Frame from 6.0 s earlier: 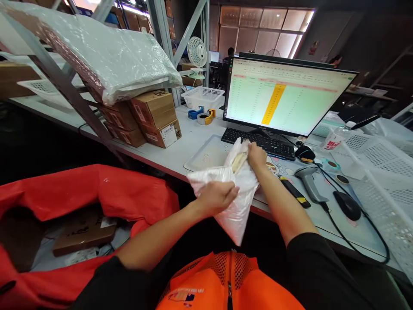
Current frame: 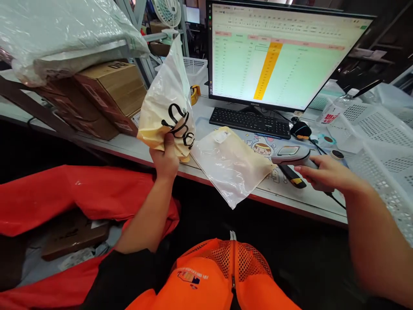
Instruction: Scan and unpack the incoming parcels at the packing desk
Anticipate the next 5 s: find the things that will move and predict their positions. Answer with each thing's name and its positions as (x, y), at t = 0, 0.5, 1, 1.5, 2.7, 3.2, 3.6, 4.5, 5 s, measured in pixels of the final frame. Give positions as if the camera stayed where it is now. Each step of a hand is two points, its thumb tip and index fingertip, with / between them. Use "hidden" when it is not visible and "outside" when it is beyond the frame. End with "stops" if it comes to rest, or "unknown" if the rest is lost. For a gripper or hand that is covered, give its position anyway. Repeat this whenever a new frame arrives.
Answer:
grey barcode scanner: hidden (248, 117) (256, 119) (245, 125) (252, 125) (247, 124) (247, 126) (259, 123) (252, 125)
frosted bag with yellow garment and black lettering: (168, 108) (189, 120) (167, 151) stops
frosted bag with yellow garment: (231, 164) (231, 164) (238, 169) (237, 176) (232, 174) (235, 174) (234, 173) (234, 177) (234, 179)
left hand: (171, 132)/(168, 129) (185, 143)/(182, 129) (231, 133)/(224, 131) (237, 143)/(226, 137) (234, 136)/(231, 139) (235, 144)/(230, 139) (236, 144)/(230, 138) (239, 143)/(233, 136) (241, 144)/(233, 136)

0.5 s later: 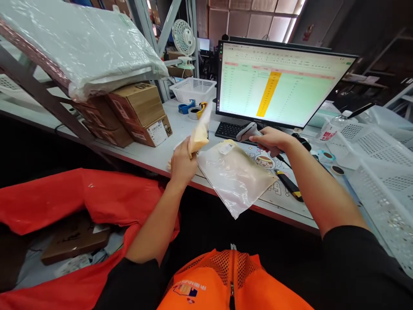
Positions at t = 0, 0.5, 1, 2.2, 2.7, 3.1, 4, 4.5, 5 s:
grey barcode scanner: (252, 133) (259, 135) (249, 139) (256, 140) (251, 139) (251, 140) (261, 138) (255, 140) (267, 144)
frosted bag with yellow garment and black lettering: (200, 133) (179, 160) stops
frosted bag with yellow garment: (235, 176) (242, 180) (240, 187) (236, 185) (238, 185) (238, 184) (237, 188) stops
left hand: (195, 153)/(193, 141) (236, 147)/(229, 144) (241, 156)/(231, 149) (239, 149)/(236, 152) (240, 156)/(235, 152) (240, 156)/(235, 151) (243, 156)/(237, 149) stops
right hand: (248, 141)/(259, 144) (257, 142)/(268, 147) (249, 147)/(258, 148) (256, 148)/(265, 151) (251, 148)/(260, 148) (251, 149)/(263, 150) (261, 147)/(270, 151) (255, 147)/(263, 149) (264, 150)/(268, 152)

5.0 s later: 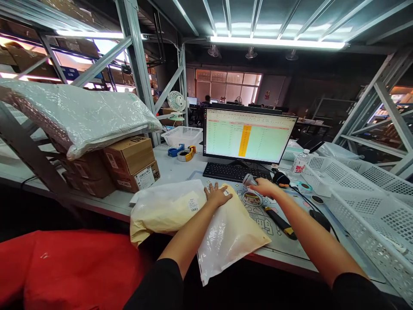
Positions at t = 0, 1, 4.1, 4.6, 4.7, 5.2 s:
grey barcode scanner: (252, 182) (276, 189) hidden hidden hidden (275, 200)
flat cardboard box with handwriting: outside outside outside outside outside (199, 196)
left hand: (233, 195)/(226, 187) (228, 190)/(226, 187) outside outside unknown
right hand: (250, 187)/(254, 188) (244, 185)/(247, 181) (218, 228)/(218, 223) (228, 233)/(230, 226) unknown

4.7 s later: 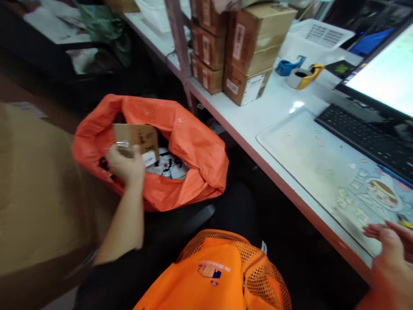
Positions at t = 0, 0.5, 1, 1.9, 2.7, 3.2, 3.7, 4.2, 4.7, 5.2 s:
flat cardboard box with handwriting: (167, 145) (336, 142) (364, 162) (362, 161) (352, 158) (353, 158) (359, 185) (305, 152) (309, 153) (333, 157)

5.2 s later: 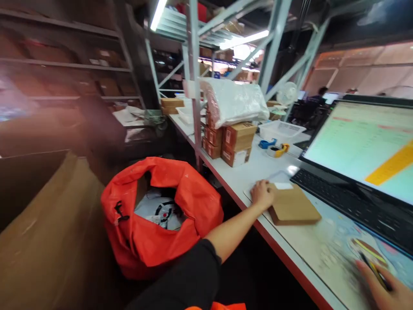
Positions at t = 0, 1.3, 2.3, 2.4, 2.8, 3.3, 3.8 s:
black and yellow utility knife: (376, 273) (378, 282) (359, 240) (365, 249) outside outside outside
flat cardboard box with handwriting: (292, 203) (318, 230) (310, 235) (310, 231) (317, 231) (313, 232) (313, 231)
left hand: (264, 178)/(262, 174) (313, 254)/(314, 241) (314, 255)/(312, 241) (313, 254)/(313, 241) (315, 256)/(318, 241) (316, 257)/(318, 242) (315, 258)/(318, 245)
right hand: (350, 253)/(349, 245) (358, 271)/(360, 267) (305, 210)/(301, 212) (304, 215)/(304, 219) outside/(401, 293) (320, 229)/(324, 220) (342, 219)/(339, 220)

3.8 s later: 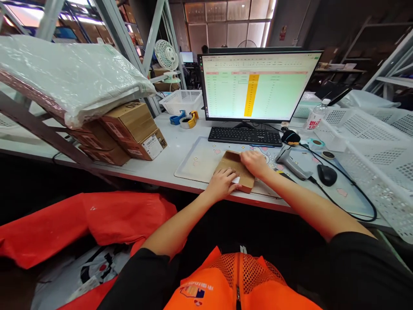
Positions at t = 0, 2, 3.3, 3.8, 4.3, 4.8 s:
flat cardboard box with handwriting: (235, 171) (234, 171) (234, 140) hidden hidden hidden
cream product box: hidden hidden (212, 165) (222, 165) (233, 165) (240, 178)
left hand: (240, 187)/(240, 178) (227, 178)/(233, 170) (199, 166)/(194, 161) unknown
right hand: (245, 153)/(245, 154) (230, 173)/(231, 174) (251, 143)/(252, 151) unknown

